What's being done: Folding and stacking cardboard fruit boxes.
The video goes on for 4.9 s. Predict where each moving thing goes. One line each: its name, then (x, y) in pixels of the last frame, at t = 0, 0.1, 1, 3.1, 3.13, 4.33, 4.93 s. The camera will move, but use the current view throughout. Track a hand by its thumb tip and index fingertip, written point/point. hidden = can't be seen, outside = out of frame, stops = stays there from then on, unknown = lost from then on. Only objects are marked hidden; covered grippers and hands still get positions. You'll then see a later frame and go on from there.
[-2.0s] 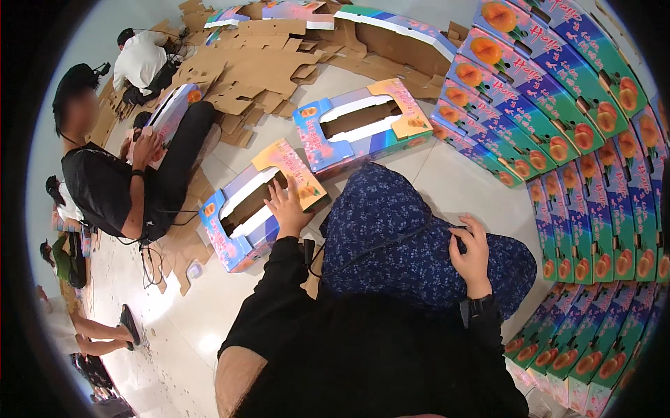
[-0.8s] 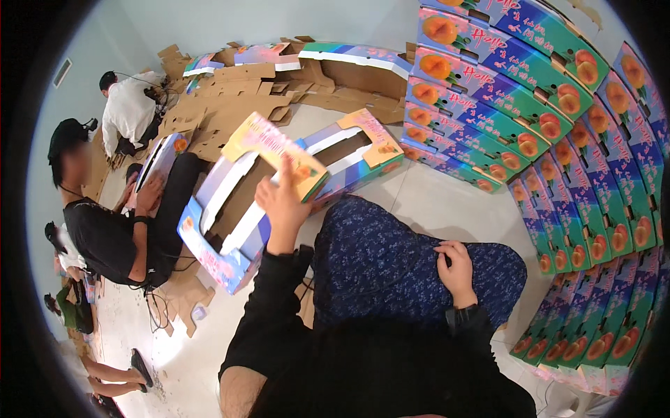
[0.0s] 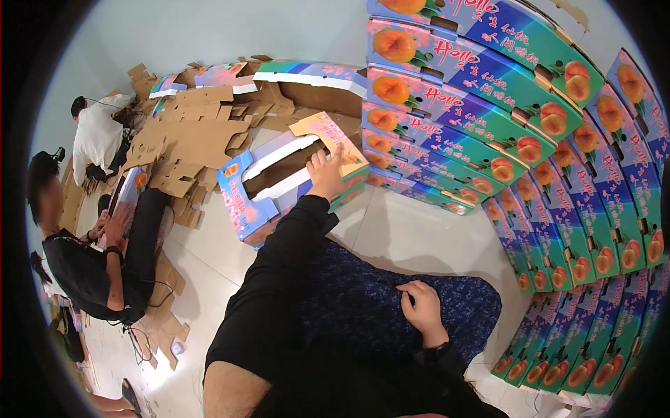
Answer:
peach-print cardboard box with blue and orange ends: (291, 176) (291, 177) (291, 186) (296, 191) stops
peach-print cardboard box with blue and orange ends: (643, 117) (643, 117) (643, 117) (656, 142) (656, 142) hidden hidden
left hand: (356, 185)/(341, 144) (356, 181)/(341, 140) (242, 209)/(256, 205) (282, 219)/(266, 182) (282, 220)/(266, 182) (280, 219)/(265, 186) (288, 222)/(268, 187)

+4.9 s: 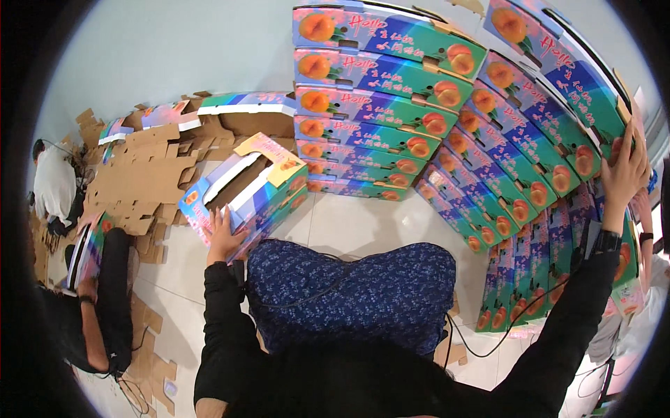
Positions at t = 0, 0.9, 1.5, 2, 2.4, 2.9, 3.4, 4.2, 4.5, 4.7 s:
peach-print cardboard box with blue and orange ends: (565, 71) (261, 221) (220, 188) (241, 180) stops
left hand: (249, 234)/(226, 206) (182, 284)/(193, 273) (173, 230)/(180, 222) (206, 228)/(189, 212) (223, 233)/(201, 213) (220, 233)/(198, 215) (226, 241)/(208, 234) (207, 250)/(210, 244) (201, 241)/(204, 237) (192, 256)/(197, 258)
right hand: (612, 154)/(629, 123) (354, 221)/(347, 217) (362, 252)/(353, 230) (380, 257)/(376, 240) (376, 260)/(372, 250) (376, 263)/(372, 254) (316, 180)/(319, 172) (314, 177)/(313, 169) (316, 177)/(319, 171) (321, 185)/(324, 179)

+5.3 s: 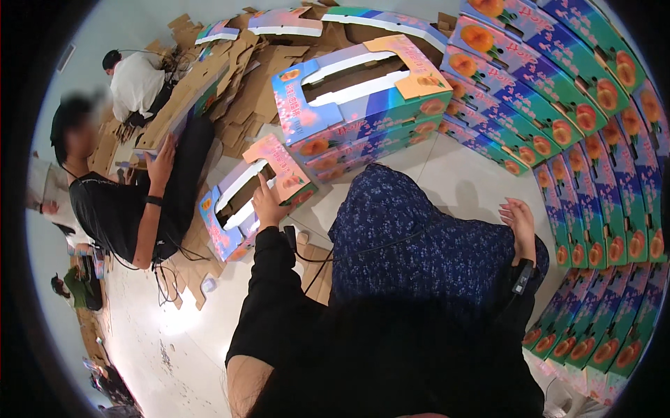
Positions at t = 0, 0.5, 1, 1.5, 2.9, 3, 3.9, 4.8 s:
peach-print cardboard box with blue and pink ends: (254, 195) (253, 214) (236, 194) (364, 168) hidden hidden hidden hidden
left hand: (293, 205)/(258, 176) (289, 205)/(256, 182) (249, 188)/(201, 180) (416, 255)/(428, 216) (621, 230)/(619, 133) unknown
right hand: (512, 203)/(507, 200) (491, 213)/(489, 210) (474, 202)/(474, 189) (462, 259)/(501, 185) outside/(572, 415) unknown

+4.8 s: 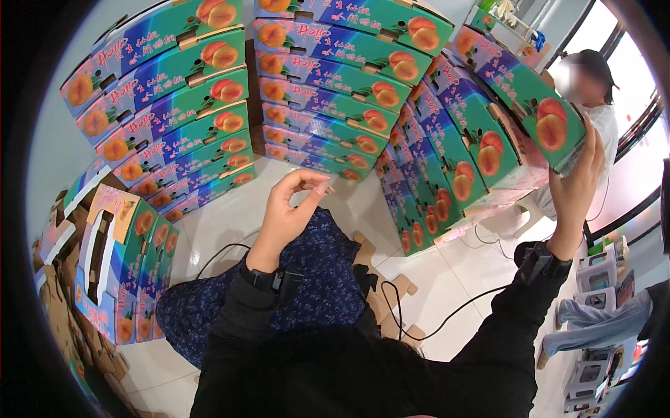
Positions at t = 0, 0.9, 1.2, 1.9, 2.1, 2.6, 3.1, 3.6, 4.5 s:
peach-print cardboard box with blue and pink ends: (520, 96) (489, 84) (489, 84) (225, 215) stops
left hand: (323, 188)/(324, 180) (298, 195)/(299, 188) (274, 191)/(275, 183) (184, 249)/(173, 232) (120, 271)/(103, 264) (112, 289)/(99, 292) (115, 288)/(100, 292) (114, 291)/(100, 291) (116, 342)/(108, 352)
right hand: (561, 155)/(586, 118) (541, 162)/(566, 110) (527, 164)/(561, 114) (409, 180)/(390, 141) (358, 205)/(332, 180) (344, 232)/(325, 212) (202, 256)/(172, 235) (153, 245)/(124, 227) (163, 220)/(153, 183)

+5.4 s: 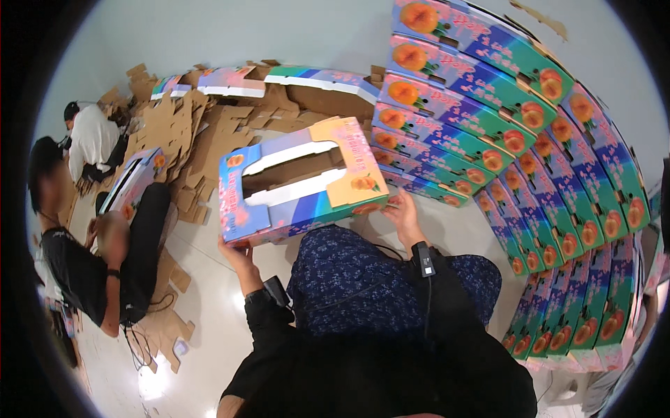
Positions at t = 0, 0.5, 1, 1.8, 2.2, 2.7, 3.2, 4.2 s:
peach-print cardboard box with blue and orange ends: (300, 181) (303, 182) (316, 169) (583, 260) (641, 321) hidden hidden (647, 297)
left hand: (218, 237)/(231, 228) (222, 228)/(236, 231) (206, 249)/(210, 225) (444, 190)/(466, 172) (594, 246)/(601, 230) (630, 285)/(630, 238) (603, 327)/(620, 308) (558, 235)/(567, 217)
right hand: (400, 191)/(394, 196) (385, 185)/(371, 186) (408, 265)/(432, 191) (510, 383)/(539, 357) unknown

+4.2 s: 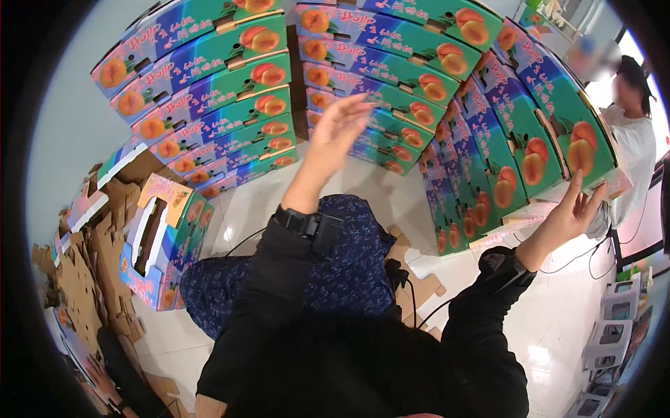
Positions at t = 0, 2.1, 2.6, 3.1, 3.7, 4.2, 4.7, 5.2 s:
peach-print cardboard box with blue and orange ends: (565, 104) (549, 107) stops
peach-print cardboard box with blue and orange ends: hidden (171, 370) (119, 302) (167, 267) (191, 264) (205, 246) (218, 243) (221, 233)
left hand: (365, 122)/(366, 97) (186, 349)/(165, 370) (158, 309)/(117, 317) (239, 297)/(200, 268) (260, 298)/(218, 258) (140, 292)/(137, 272) (150, 285)/(161, 270) (169, 282)/(181, 266)
right hand: (578, 175)/(601, 183) (279, 250)/(268, 242) (279, 254)/(269, 246) (294, 252)/(287, 214) (310, 248)/(304, 227) (354, 209)/(329, 213) (358, 185)/(330, 188) (394, 147)/(365, 137)

